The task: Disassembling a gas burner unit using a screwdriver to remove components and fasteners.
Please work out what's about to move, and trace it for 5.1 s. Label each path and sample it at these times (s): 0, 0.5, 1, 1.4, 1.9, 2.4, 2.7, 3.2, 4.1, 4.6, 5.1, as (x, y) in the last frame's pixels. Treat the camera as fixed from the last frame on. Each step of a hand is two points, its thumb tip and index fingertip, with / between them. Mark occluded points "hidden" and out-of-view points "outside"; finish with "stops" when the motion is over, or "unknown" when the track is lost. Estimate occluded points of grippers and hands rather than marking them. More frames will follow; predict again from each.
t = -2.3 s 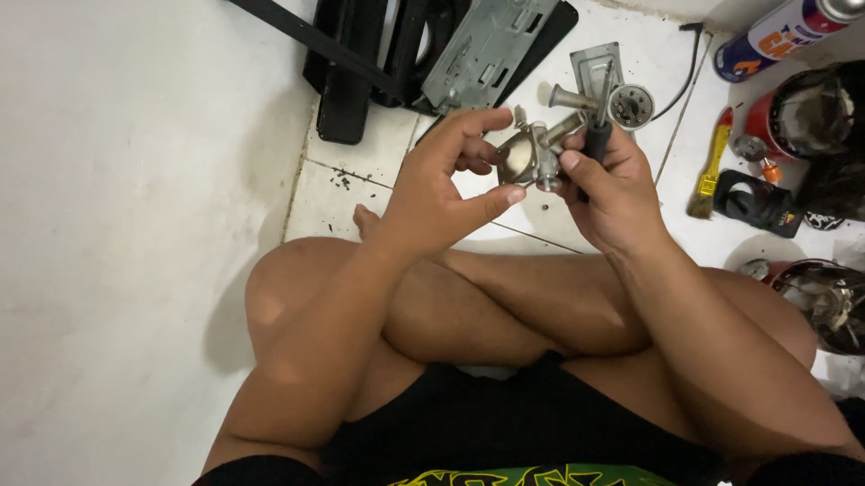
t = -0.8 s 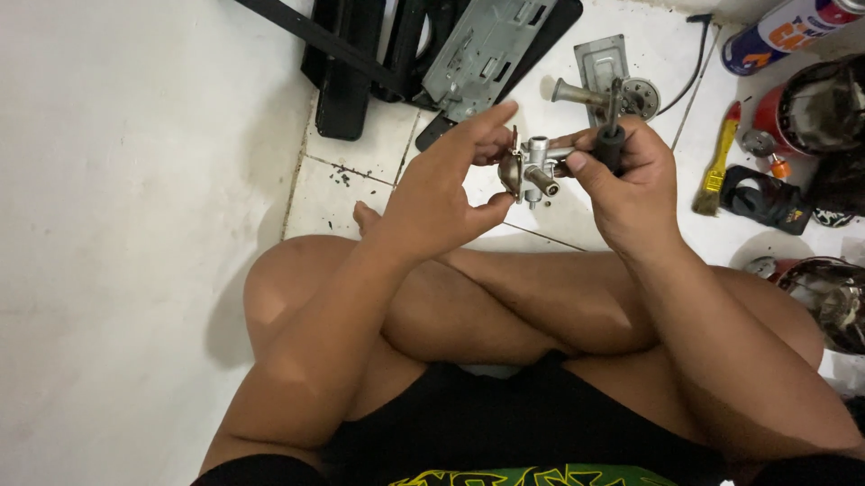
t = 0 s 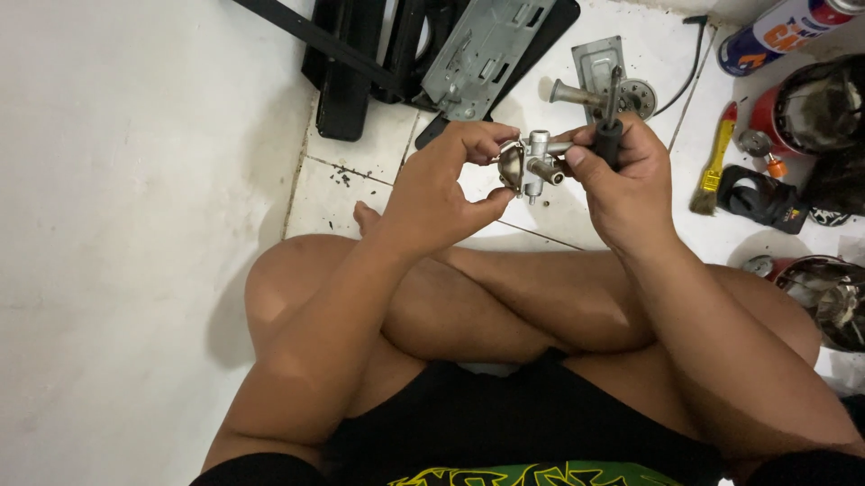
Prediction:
metal gas valve with copper tube: (531, 165) (534, 165) (533, 165) (527, 151) (526, 146) (506, 146) (495, 138) (469, 119) (461, 159) (498, 171) (497, 181)
black-handled screwdriver: (610, 128) (611, 128) (612, 128) (610, 132) (586, 201) (600, 170) (633, 138) (621, 137) (584, 155) (593, 137) (587, 162)
left hand: (511, 189)/(494, 153) (514, 189)/(495, 145) (511, 189)/(501, 135) (496, 186)/(488, 90) (527, 196)/(506, 105) (516, 167)/(494, 107) (513, 175)/(486, 96) (430, 118)/(473, 86) (419, 136)/(504, 121) (466, 144)/(493, 98) (492, 144)/(492, 126)
right hand: (570, 151)/(584, 143) (573, 150)/(587, 142) (574, 150)/(586, 142) (572, 156)/(586, 145) (552, 171)/(570, 183) (561, 165)/(584, 157) (593, 140)/(602, 135) (584, 148)/(591, 140) (550, 161)/(551, 157) (568, 151)/(557, 146) (547, 172)/(553, 154)

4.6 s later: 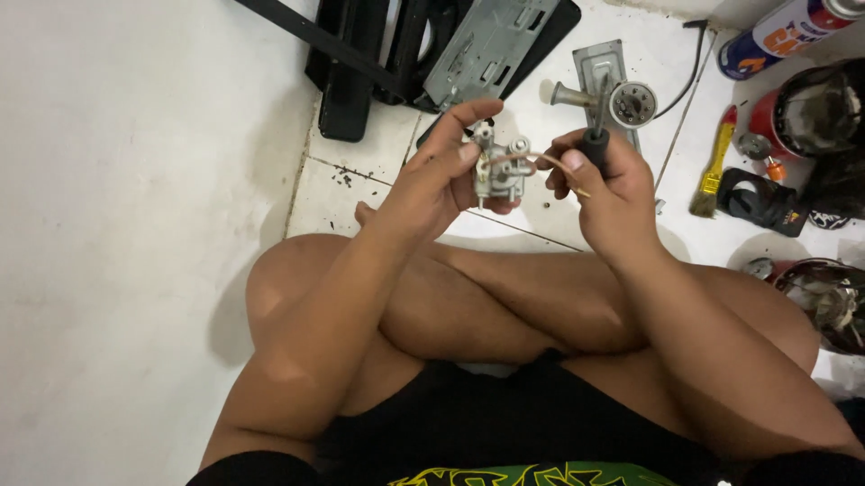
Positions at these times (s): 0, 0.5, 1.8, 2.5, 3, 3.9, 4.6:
metal gas valve with copper tube: (500, 171) (499, 181) (523, 135) (510, 146) (531, 149) (456, 157) (449, 157)
black-handled screwdriver: (595, 138) (588, 163) (600, 151) (608, 134) (627, 122) (543, 170) (513, 194)
left hand: (468, 144)/(496, 99) (495, 144)/(495, 127) (516, 176)/(500, 119) (514, 174)/(485, 115) (528, 182)/(500, 103) (427, 107)/(435, 118) (419, 113)/(429, 120)
right hand: (570, 151)/(559, 147) (549, 173)/(555, 155) (562, 159)/(563, 158) (574, 149)/(570, 136) (586, 138)/(588, 137) (544, 184)/(534, 160) (516, 210)/(514, 177)

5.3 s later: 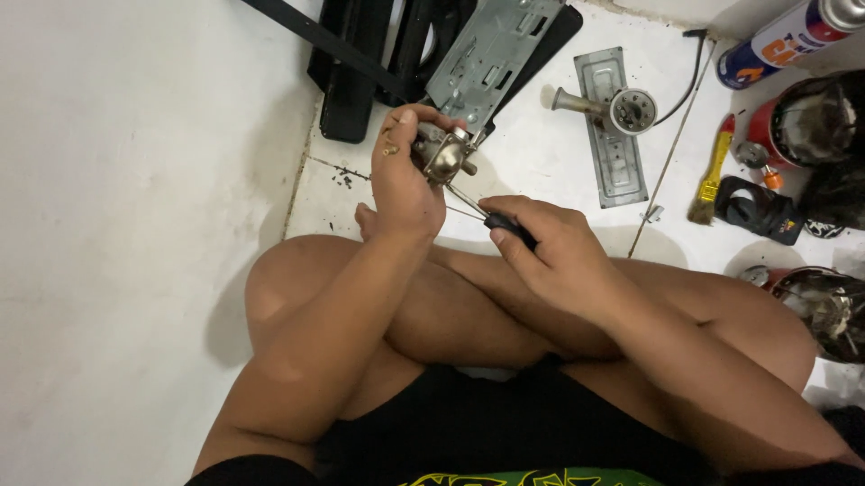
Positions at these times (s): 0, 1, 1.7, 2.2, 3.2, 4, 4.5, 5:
metal gas valve with copper tube: (445, 154) (448, 156) (454, 154) (465, 162) (470, 169) (472, 165) (461, 159) (475, 163)
black-handled screwdriver: (495, 220) (499, 221) (502, 218) (497, 222) (488, 218) (495, 221) (510, 228) (489, 203)
left hand: (402, 115)/(427, 114) (439, 105)/(425, 134) (444, 125)/(424, 100) (455, 132)/(449, 113) (459, 136)/(459, 134) (461, 135)/(463, 135) (443, 127)/(452, 125) (460, 134)/(465, 129)
right hand: (501, 229)/(481, 205) (508, 232)/(487, 208) (510, 235)/(491, 205) (504, 228)/(486, 203) (499, 224)/(477, 207) (483, 225)/(478, 197) (507, 220)/(488, 199) (497, 209)/(474, 196)

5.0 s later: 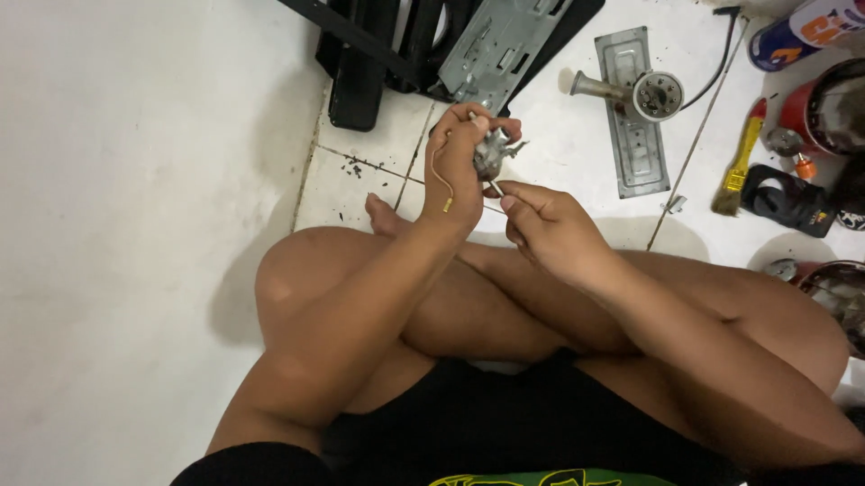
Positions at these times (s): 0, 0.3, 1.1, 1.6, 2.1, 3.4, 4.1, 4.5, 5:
metal gas valve with copper tube: (491, 154) (490, 142) (471, 151) (514, 205) (516, 208) (479, 147) stops
black-handled screwdriver: (503, 194) (498, 183) (599, 211) (600, 211) (597, 212) (592, 167) (573, 178) (569, 168) (584, 188)
small brass screw: hidden hidden hidden hidden hidden (562, 201) (562, 201) (560, 184) (557, 154)
left hand: (476, 123)/(481, 118) (471, 115)/(481, 105) (454, 116)/(458, 107) (541, 219)/(531, 181) (535, 229)/(552, 175) (458, 106)/(463, 109) (450, 88)/(472, 107) (450, 93)/(477, 99) (447, 94)/(477, 99)
right hand: (511, 201)/(488, 188) (504, 196)/(486, 181) (598, 201)/(563, 194) (603, 201)/(571, 194) (607, 196)/(565, 199) (581, 168)/(569, 146) (586, 190)/(586, 178) (568, 204)/(569, 195) (565, 166)/(566, 157)

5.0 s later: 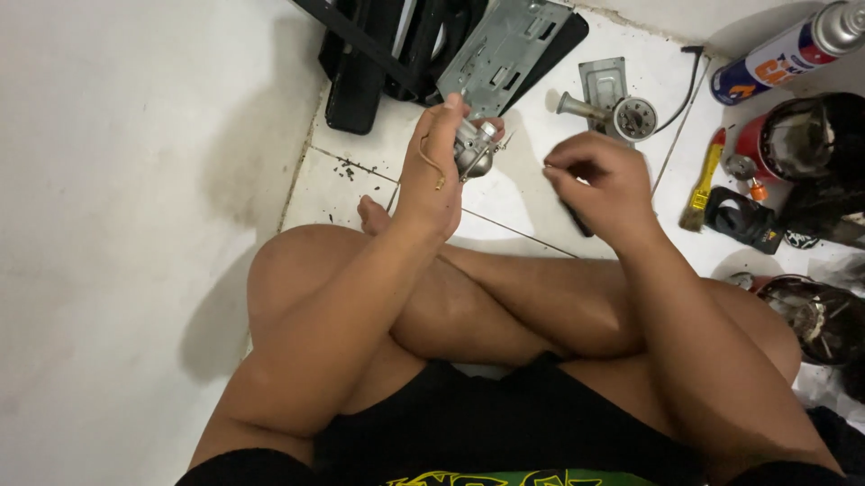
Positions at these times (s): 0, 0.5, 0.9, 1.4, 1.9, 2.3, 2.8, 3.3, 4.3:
metal gas valve with copper tube: (474, 149) (482, 151) (489, 152) stops
small brass screw: (547, 165) (602, 214) (604, 213) (606, 203) (607, 204) (616, 196) (617, 198) (615, 189) (600, 183)
left hand: (447, 101)/(473, 108) (458, 106)/(483, 111) (466, 111)/(485, 114) (471, 112)/(488, 116) stops
right hand: (552, 177)/(554, 168) (594, 225)/(626, 212) (591, 224)/(622, 220) (594, 219)/(617, 205) (595, 215)/(626, 211) (609, 208)/(636, 194) (610, 210)/(642, 200) (598, 206)/(639, 192) (593, 191)/(613, 177)

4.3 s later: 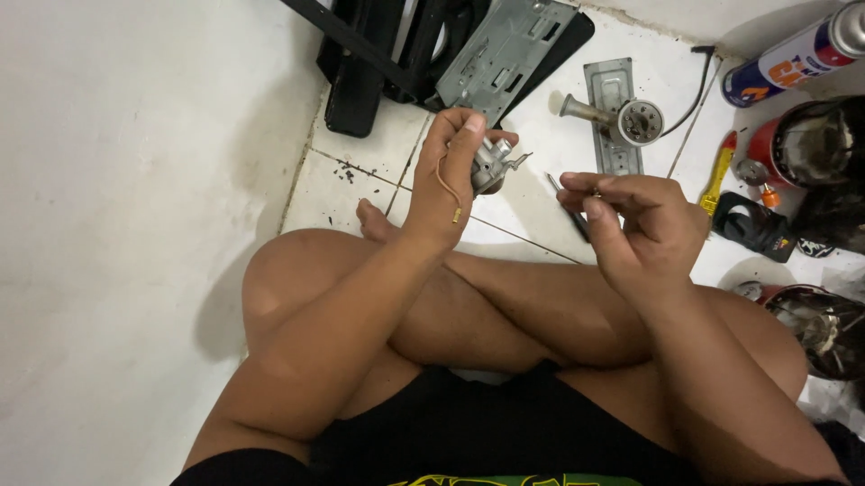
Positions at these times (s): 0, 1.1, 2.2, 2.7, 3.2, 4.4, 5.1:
metal gas valve with copper tube: (489, 163) (490, 163) (513, 170) (522, 178) (522, 179) stops
small brass screw: (596, 194) (599, 195) (547, 197) (548, 183) (540, 183) hidden hidden
left hand: (470, 123)/(487, 124) (471, 123)/(486, 125) (525, 152)/(513, 121) (533, 168)/(526, 132) (533, 168)/(528, 134) (524, 166)/(520, 136) (529, 168)/(519, 146)
right hand: (590, 201)/(611, 187) (593, 204)/(613, 208) (545, 200)/(557, 195) (548, 183)/(557, 182) (545, 182)/(548, 174) (540, 177)/(534, 174) (545, 176)/(546, 177)

